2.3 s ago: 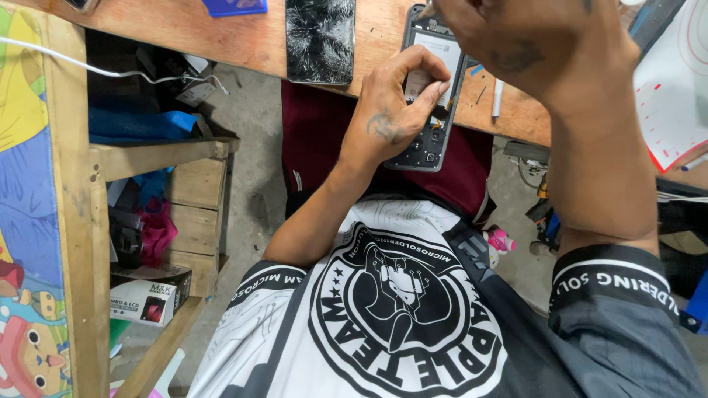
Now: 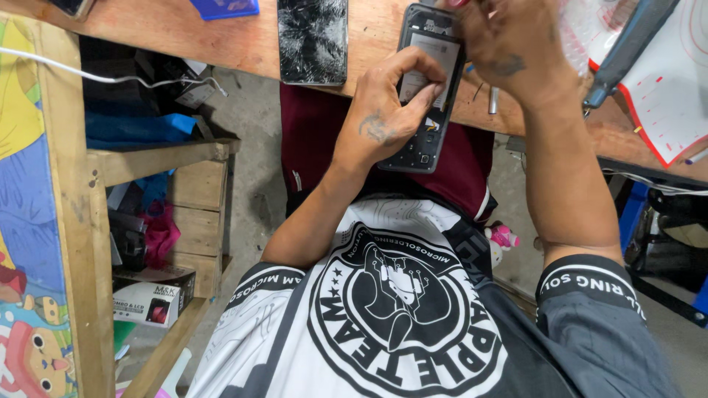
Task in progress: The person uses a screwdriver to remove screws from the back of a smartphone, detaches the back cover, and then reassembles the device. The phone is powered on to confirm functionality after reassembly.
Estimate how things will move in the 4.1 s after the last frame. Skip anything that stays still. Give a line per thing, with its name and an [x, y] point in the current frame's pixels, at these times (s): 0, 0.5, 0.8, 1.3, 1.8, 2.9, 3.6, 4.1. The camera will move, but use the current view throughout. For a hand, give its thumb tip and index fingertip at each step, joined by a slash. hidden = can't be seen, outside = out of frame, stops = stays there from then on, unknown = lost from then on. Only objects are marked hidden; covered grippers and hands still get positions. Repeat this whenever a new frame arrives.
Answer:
silver screwdriver with red cap: hidden [448, 14] hidden hidden hidden hidden [506, 5] [496, 6]

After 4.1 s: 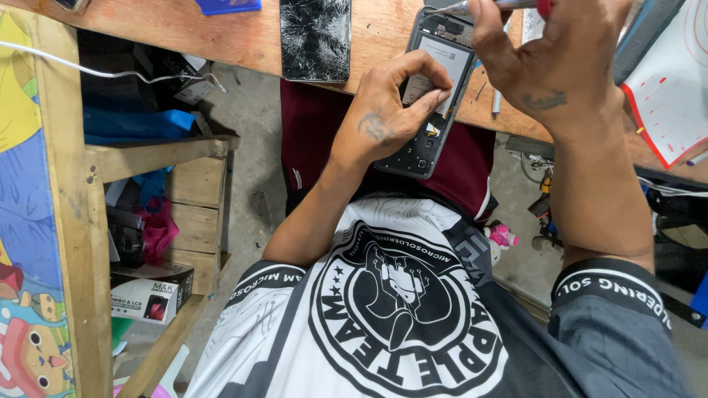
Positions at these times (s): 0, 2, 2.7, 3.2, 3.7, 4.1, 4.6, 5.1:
black smartphone: [427, 94] [417, 78] [391, 30] [434, 98] [336, 63] [331, 60] [379, 52] [403, 50]
dark grey phone back cover: [472, 23] [472, 23] [472, 23] [475, 23] [478, 23] [480, 23] [523, 51] [439, 47]
silver screwdriver with red cap: [500, 4] hidden [538, 47] stops
left hand: [445, 93]/[442, 84] [429, 68]/[428, 59] [376, 25]/outside [393, 96]/[414, 88] [332, 66]/[333, 42] [327, 58]/[326, 36] [355, 37]/[374, 22] [349, 49]/[387, 27]
right hand: [481, 4]/[512, 5] [620, 9]/[630, 13] [478, 86]/[485, 45] [478, 22]/[481, 42] unknown

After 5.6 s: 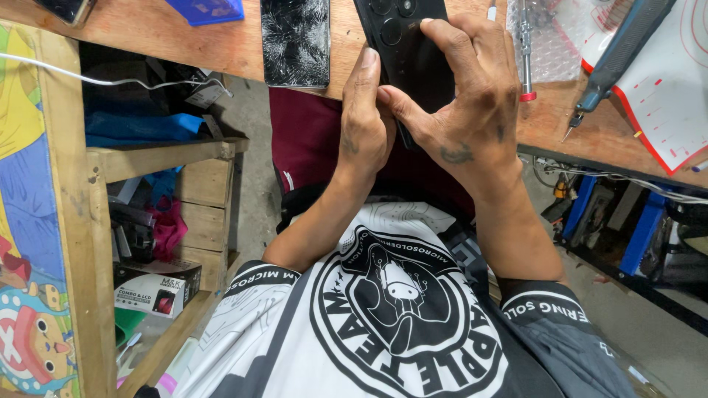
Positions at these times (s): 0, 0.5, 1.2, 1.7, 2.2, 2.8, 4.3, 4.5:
black smartphone: [412, 57] [415, 63] [419, 60] [416, 71] [426, 87] [421, 86] [429, 97] [430, 97]
dark grey phone back cover: [414, 57] [418, 63] [421, 60] [415, 71] [425, 87] [421, 86] [428, 96] [429, 96]
left hand: [361, 69]/[380, 44] [372, 60]/[403, 46] [381, 40]/[398, 74] [379, 46]/[409, 62] [403, 51]/[412, 98] [384, 52]/[396, 107] [400, 65]/[409, 112] [400, 71]/[417, 107]
right hand: [387, 94]/[429, 34] [391, 100]/[433, 38] [294, 289]/[290, 223] [429, 75]/[447, 40] [427, 29]/outside [473, 6]/[448, 28] [467, 30]/[453, 17] [458, 33]/[448, 15]

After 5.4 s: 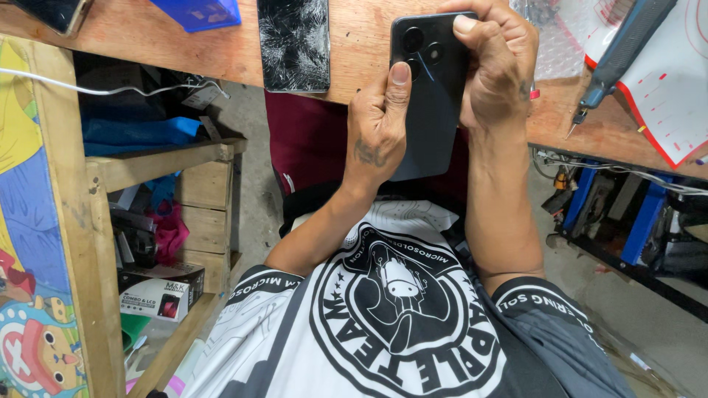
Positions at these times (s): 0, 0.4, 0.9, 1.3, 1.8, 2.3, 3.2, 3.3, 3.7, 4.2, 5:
black smartphone: [428, 95] [419, 87] [412, 77] [405, 70] [405, 49] [410, 47] [457, 27] [455, 30] [460, 27] stops
dark grey phone back cover: [428, 95] [419, 87] [412, 77] [405, 70] [405, 49] [410, 47] [457, 27] [455, 30] [460, 27] stops
left hand: [401, 66]/[412, 110] [386, 59]/[414, 95] [370, 46]/[404, 70] [355, 32]/[390, 24] [353, 4]/[384, 46] [364, 3]/[388, 49] [421, 70]/[417, 28] [430, 90]/[414, 27] [424, 84]/[419, 38] [412, 84]/[421, 37] [418, 92]/[421, 44]
right hand: [463, 25]/[447, 17] [464, 19]/[441, 4] [454, 68]/outside [441, 100]/[444, 8] [445, 102]/[437, 80] [420, 120]/[433, 78] [446, 83]/[473, 34] [443, 81]/[483, 21] [444, 77]/[491, 7] [446, 75]/[492, 7] [441, 82]/[500, 6]

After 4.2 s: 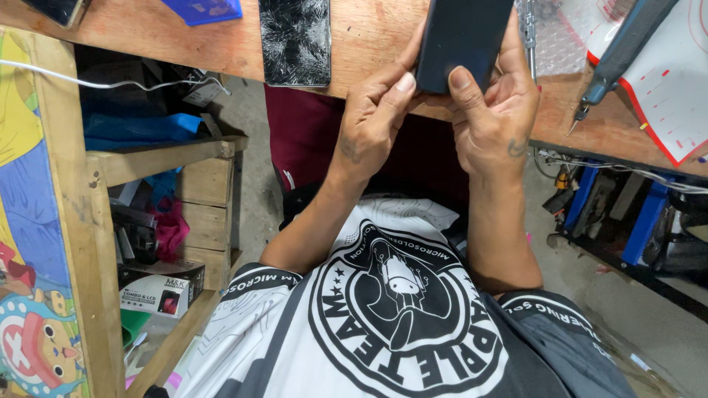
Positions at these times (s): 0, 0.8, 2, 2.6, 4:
black smartphone: [465, 24] [467, 25] [469, 29] [455, 30] [445, 34]
dark grey phone back cover: [465, 24] [467, 25] [469, 29] [455, 30] [445, 34]
left hand: [413, 81]/[422, 34] [419, 89]/[422, 41] [421, 89]/[426, 42] [415, 65]/[421, 54] [413, 73]/[410, 14]
right hand: [447, 71]/[494, 3] [442, 78]/[502, 2] [419, 99]/[507, 1] [414, 103]/[496, 6] [433, 91]/[472, 20]

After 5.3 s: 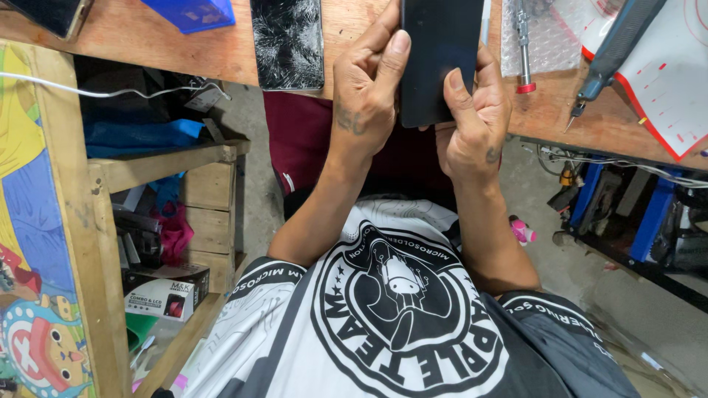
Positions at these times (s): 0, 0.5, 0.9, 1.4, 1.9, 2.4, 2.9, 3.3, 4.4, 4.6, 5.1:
black smartphone: [439, 40] [424, 43] [427, 51] [443, 60] [442, 70] [430, 67] [438, 74] [416, 62] [418, 53] [421, 54] [418, 47]
dark grey phone back cover: [439, 40] [424, 43] [427, 51] [443, 60] [442, 70] [433, 67] [436, 74] hidden hidden hidden hidden
left hand: [406, 37]/outside [388, 31]/[396, 16] [413, 43]/[406, 39] [433, 50]/[423, 52] [422, 42]/[428, 55] [411, 16]/[413, 50] outside outside outside/[398, 20] outside/[399, 16] outside/[403, 4]
right hand: [452, 77]/[459, 36] [432, 87]/[450, 51] [436, 55]/[453, 25] [464, 32]/[468, 32] [452, 27]/[455, 27] [406, 96]/outside [467, 88]/[420, 46] [473, 71]/[394, 64] [481, 66]/[398, 58] [480, 66]/[401, 59] [478, 59]/[403, 42]

